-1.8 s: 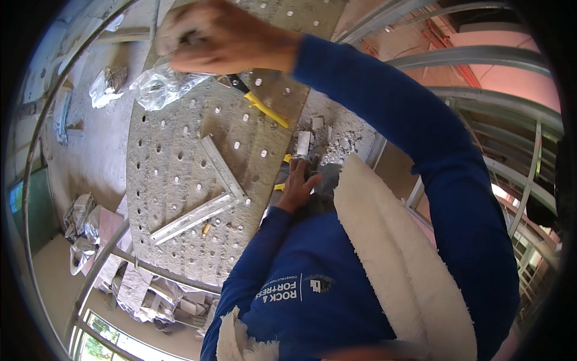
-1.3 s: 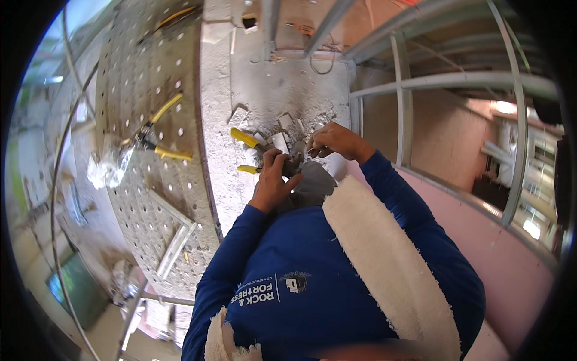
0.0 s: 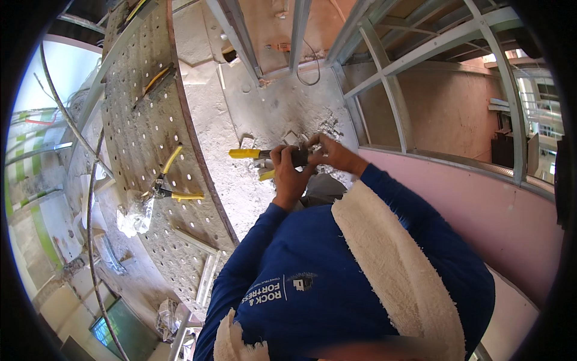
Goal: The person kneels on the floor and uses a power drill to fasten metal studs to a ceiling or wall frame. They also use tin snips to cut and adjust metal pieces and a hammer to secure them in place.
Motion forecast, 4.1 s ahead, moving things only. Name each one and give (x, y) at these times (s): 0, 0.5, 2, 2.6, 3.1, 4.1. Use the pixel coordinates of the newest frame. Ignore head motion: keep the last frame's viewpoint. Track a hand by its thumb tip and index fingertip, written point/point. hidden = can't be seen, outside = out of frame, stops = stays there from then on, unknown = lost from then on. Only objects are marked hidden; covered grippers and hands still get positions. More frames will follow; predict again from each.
hand riveter with yellow handles: (281, 156) (290, 149) (353, 76) (353, 80) (357, 92) (317, 57)
left hand: (313, 166)/(297, 148) (279, 163)/(273, 138) (347, 138)/(348, 142) (299, 118)/(299, 118) (254, 81)/(250, 78) (316, 65)/(313, 63)
right hand: (309, 152)/(305, 144) (303, 152)/(305, 133) (351, 68)/(350, 75) (361, 68)/(356, 73) (373, 87)/(365, 90) (407, 110)/(415, 115)

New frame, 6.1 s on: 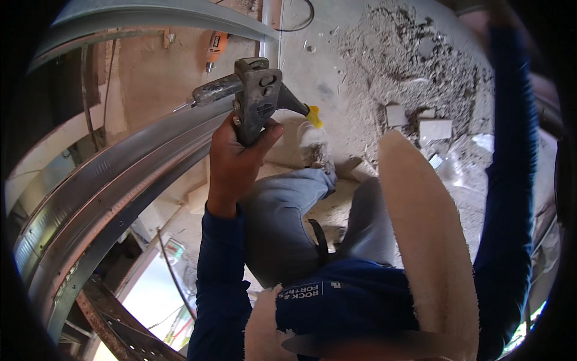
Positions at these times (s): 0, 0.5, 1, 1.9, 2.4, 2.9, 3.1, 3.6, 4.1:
hand riveter with yellow handles: (260, 101) (319, 154) (296, 135) (288, 129) (280, 133) (279, 134) (282, 132) (287, 129) (310, 147)
left hand: (281, 127)/(270, 122) (301, 164)/(295, 162) (284, 147)/(280, 149) (278, 138)/(273, 142) (235, 126)/(219, 118) (255, 110)/(222, 100) (255, 111)/(221, 100) (286, 136)/(281, 135) (301, 152)/(299, 143)
right hand: outside (315, 146)/(310, 153) (296, 129)/(297, 134) (299, 128)/(301, 133) (288, 116)/(292, 123) (286, 114)/(290, 124) (289, 112)/(293, 124) (297, 114)/(299, 125) (314, 107)/(323, 105)

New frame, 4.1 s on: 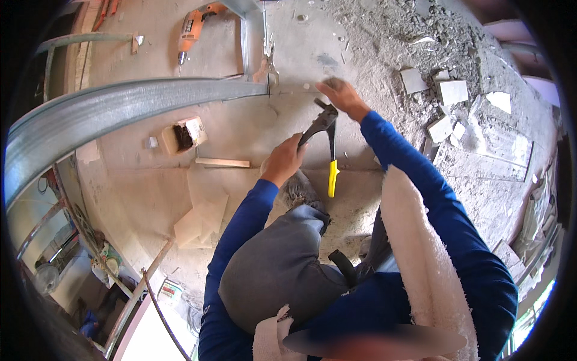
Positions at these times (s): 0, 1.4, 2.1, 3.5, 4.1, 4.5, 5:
metal locking C-clamp pliers: (269, 65) (271, 65) (261, 68) (304, 69) (281, 71) (276, 93) (275, 98)
left hand: (307, 145)/(302, 135) (239, 86)/(213, 84) (240, 88)/(211, 84) (240, 82)/(189, 85) (238, 85)/(207, 82) (243, 85)/(213, 83) (242, 83)/(192, 84)
right hand: (316, 84)/(324, 84) (275, 62)/(286, 60) (271, 60)/(276, 63) (329, 62)/(314, 51) (278, 70)/(280, 64) (283, 103)/(286, 104) (270, 104)/(280, 106)

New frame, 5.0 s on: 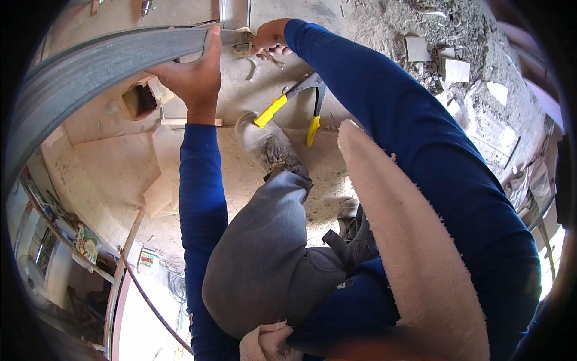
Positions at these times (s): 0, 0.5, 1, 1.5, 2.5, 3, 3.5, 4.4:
orange corded power drill: (147, 5) (147, 5) (147, 5) (147, 5) (147, 5) (147, 5) outside outside
metal locking C-clamp pliers: (256, 47) (258, 44) (251, 42) (266, 41) stops
left hand: (219, 29)/(155, 35) (220, 31)/(176, 30) (215, 33)/(177, 31) (280, 115)/(264, 98) (197, 191)/(182, 188) (210, 245)/(202, 242) (127, 159)/(127, 158) outside
right hand: (248, 54)/(260, 57) (253, 53)/(262, 57) (258, 60)/(266, 56) (334, 22)/(341, 25) (304, 89)/(314, 63) (308, 91)/(298, 69) (329, 86)/(314, 64) (312, 107)/(326, 77)

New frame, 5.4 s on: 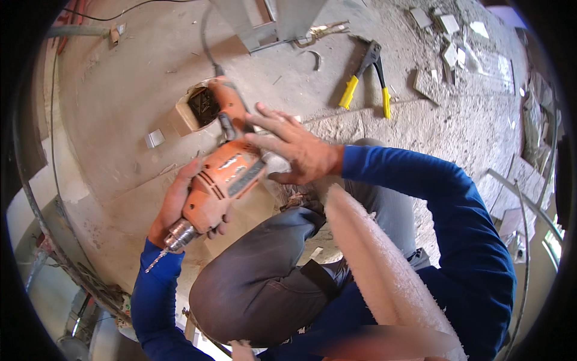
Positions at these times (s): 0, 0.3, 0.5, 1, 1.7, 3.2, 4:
orange corded power drill: (225, 176) (272, 159) (303, 150) (291, 117) (293, 104) (286, 98) (285, 96)
left hand: (191, 153)/(235, 181) (240, 147)/(268, 173) (289, 191)/(270, 148) (278, 157)/(272, 140) (279, 142)/(275, 128) (269, 137)/(265, 129) (271, 145)/(264, 127)
right hand: (279, 170)/(251, 131) (292, 189)/(274, 138) (307, 196)/(290, 164) (297, 107)/(290, 115) (295, 98)/(296, 105) (276, 106)/(298, 99) (275, 106)/(297, 98)

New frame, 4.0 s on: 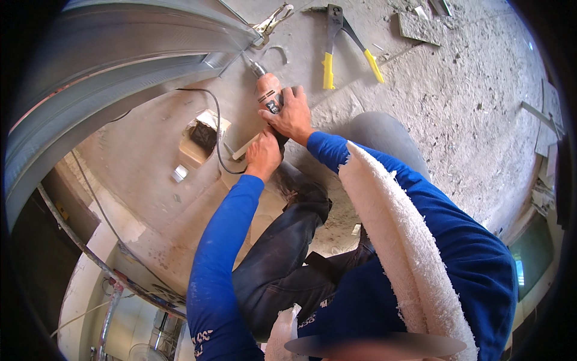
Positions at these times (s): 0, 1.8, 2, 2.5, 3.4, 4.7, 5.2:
orange corded power drill: (271, 97) (268, 101) (274, 85) (268, 88) (267, 92) (296, 113) (291, 109)
left hand: (279, 145)/(266, 132) (227, 32)/(204, 31) (225, 28)/(202, 27) (245, 56)/(203, 48) (270, 146)/(258, 137) (270, 162)/(268, 140) (272, 151)/(264, 135)
right hand: (263, 113)/(283, 95) (262, 114)/(279, 96) (266, 86)/(282, 74) (263, 101)/(281, 85) (262, 104)/(281, 87) (318, 115)/(325, 102) unknown

